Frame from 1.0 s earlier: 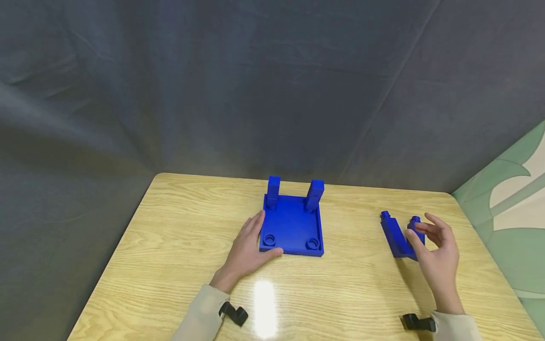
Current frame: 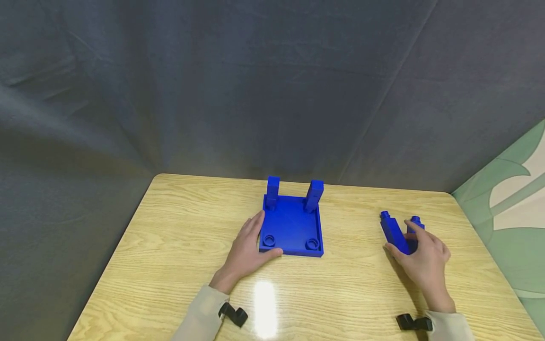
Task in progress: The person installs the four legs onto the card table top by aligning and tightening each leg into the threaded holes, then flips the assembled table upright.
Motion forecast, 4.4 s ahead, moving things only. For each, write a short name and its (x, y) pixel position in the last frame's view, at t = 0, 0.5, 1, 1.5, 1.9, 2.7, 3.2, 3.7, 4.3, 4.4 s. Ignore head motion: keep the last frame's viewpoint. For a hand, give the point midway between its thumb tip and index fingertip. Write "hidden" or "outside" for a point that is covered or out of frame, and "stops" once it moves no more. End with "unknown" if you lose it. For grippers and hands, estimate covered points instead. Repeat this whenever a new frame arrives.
blue table leg: (394, 235) (393, 235) (399, 235) (399, 236) (392, 226) (331, 210) (295, 210) (279, 220) (274, 226) (272, 227)
right hand: (404, 235) (403, 236) (409, 230) (410, 227) (404, 217) (341, 200) (302, 203) (286, 209) (277, 217) (276, 219)

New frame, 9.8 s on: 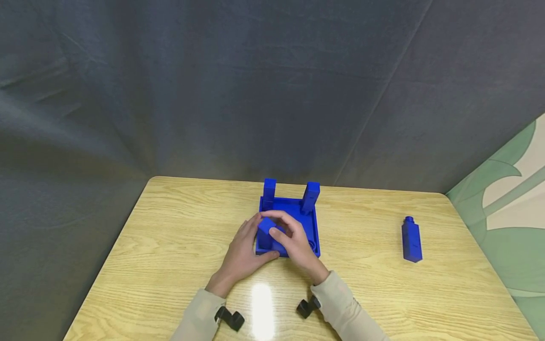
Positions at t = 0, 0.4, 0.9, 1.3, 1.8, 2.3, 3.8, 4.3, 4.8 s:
right hand: (272, 221) (271, 225) (274, 218) (272, 222) (273, 226) (273, 219) (272, 225) (295, 214) (363, 215)

